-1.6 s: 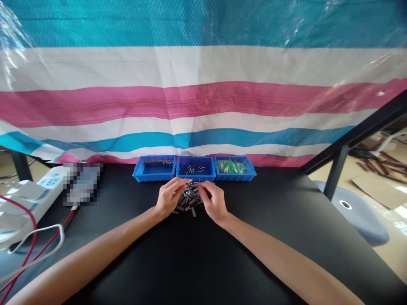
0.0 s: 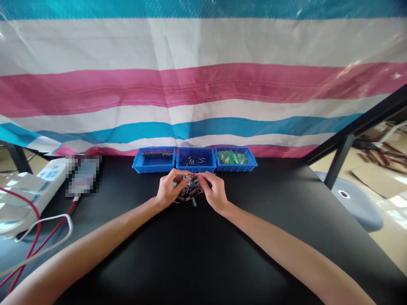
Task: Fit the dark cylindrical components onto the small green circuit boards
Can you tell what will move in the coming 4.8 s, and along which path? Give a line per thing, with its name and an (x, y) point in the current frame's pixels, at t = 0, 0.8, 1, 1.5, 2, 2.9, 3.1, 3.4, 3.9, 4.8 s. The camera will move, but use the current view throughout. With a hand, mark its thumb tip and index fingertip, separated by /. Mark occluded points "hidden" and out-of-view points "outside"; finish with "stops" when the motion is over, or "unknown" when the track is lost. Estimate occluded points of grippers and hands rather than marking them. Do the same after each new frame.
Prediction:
small green circuit board: (181, 180) (184, 182) (183, 182) (179, 183) (180, 184) (168, 145) (150, 140) (157, 153) (160, 153) hidden
dark cylindrical component: (191, 177) (191, 179) (191, 179) (192, 178) (190, 179) (174, 149) (156, 143) hidden hidden hidden
left hand: (189, 180)/(187, 176) (189, 182)/(189, 176) (188, 182)/(189, 176) (187, 181)/(188, 175) (186, 181)/(187, 175) (174, 149)/(176, 147) (160, 142)/(159, 143) (161, 157)/(160, 156) (161, 156)/(161, 154) (184, 168)/(177, 170)
right hand: (200, 176)/(194, 178) (192, 184)/(190, 180) (194, 183)/(192, 182) (199, 178)/(193, 178) (196, 182)/(191, 177) (199, 180)/(193, 178) (198, 180)/(192, 180) (197, 180)/(191, 181) (197, 180)/(191, 181) (190, 195)/(189, 196)

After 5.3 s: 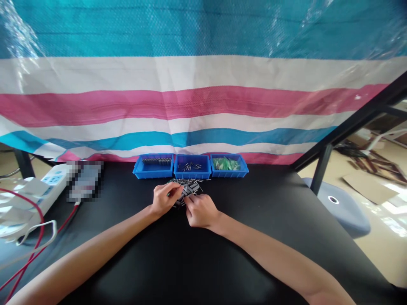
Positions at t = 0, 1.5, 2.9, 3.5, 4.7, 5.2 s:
right hand: (189, 207)/(187, 204) (190, 187)/(187, 183) (191, 187)/(191, 188) stops

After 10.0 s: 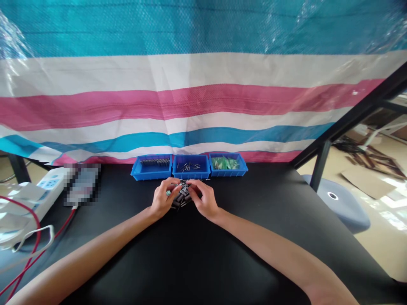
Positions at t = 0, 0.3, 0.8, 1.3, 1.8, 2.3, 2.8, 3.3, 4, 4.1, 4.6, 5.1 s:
right hand: (190, 189)/(186, 185) (190, 189)/(186, 184) (189, 191)/(184, 186) (187, 193)/(186, 190) (194, 184)/(196, 194) (191, 186)/(188, 185) stops

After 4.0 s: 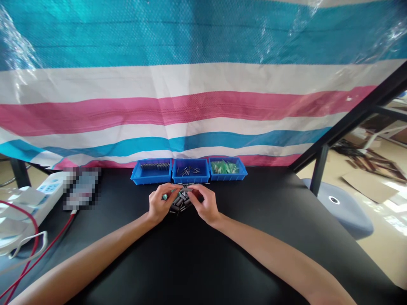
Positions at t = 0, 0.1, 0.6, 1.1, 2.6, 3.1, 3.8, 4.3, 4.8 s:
small green circuit board: (167, 197) (167, 197) (167, 197) (168, 197) (169, 197) (172, 198) (174, 195) (154, 150) (152, 165)
dark cylindrical component: (186, 190) (186, 189) (187, 189) (187, 188) (188, 188) (185, 190) (185, 191) (161, 150) hidden
left hand: (177, 191)/(176, 188) (178, 191)/(177, 188) (179, 192)/(177, 189) (180, 193)/(179, 190) (179, 194)/(179, 188) (180, 194)/(180, 188) (183, 195)/(183, 191) (164, 151)/(165, 148) (155, 165)/(154, 164)

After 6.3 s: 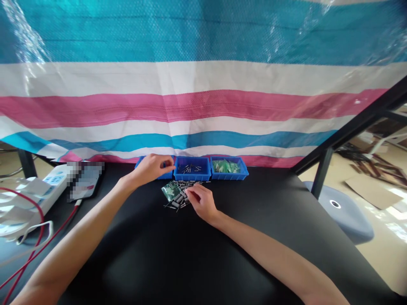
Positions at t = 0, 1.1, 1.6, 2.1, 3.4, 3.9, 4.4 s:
dark cylindrical component: (186, 192) (189, 186) (192, 182) (188, 184) stops
left hand: (174, 167)/(170, 168) (169, 193)/(168, 195) (184, 187)/(185, 185) (183, 186)/(186, 184) (180, 186)/(181, 183) stops
right hand: (188, 191)/(185, 195) (191, 188)/(187, 190) (196, 184)/(191, 182) (191, 187)/(188, 185) stops

